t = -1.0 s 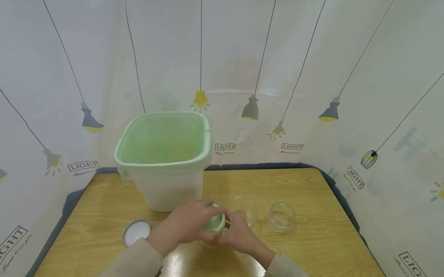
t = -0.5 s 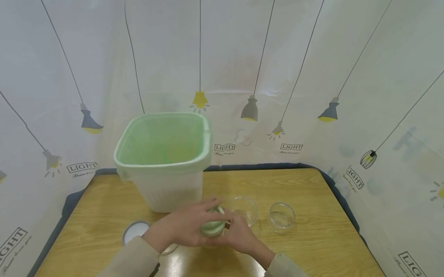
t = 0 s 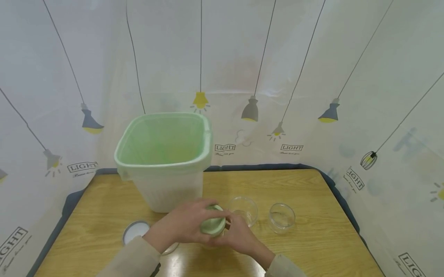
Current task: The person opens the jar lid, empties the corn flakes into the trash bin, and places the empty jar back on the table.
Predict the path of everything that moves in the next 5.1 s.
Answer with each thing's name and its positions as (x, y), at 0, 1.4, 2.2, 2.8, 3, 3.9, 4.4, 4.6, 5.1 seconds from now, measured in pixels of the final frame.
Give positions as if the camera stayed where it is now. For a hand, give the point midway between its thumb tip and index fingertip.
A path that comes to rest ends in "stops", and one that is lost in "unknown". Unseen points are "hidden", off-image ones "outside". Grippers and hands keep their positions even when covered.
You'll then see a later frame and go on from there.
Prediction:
light green round jar lid: (213, 221) (180, 210) (179, 235) (185, 253) (186, 255) (187, 261) stops
clear glass jar: (212, 238) (211, 227) (214, 224) (214, 224) stops
left hand: (224, 223) (192, 207) (188, 229) (192, 242) (193, 244) (195, 255) (197, 258) (197, 257) (184, 234)

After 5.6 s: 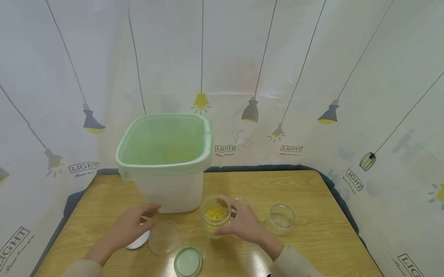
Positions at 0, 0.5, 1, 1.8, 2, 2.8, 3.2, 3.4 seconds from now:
clear glass jar: (216, 215) (218, 210) (222, 200) (225, 183) (227, 179) (230, 153) (227, 142) hidden
left hand: (164, 209) (136, 190) (123, 162) (136, 153) stops
right hand: (216, 209) (218, 205) (220, 196) (223, 182) (224, 176) (224, 149) (221, 139) unknown

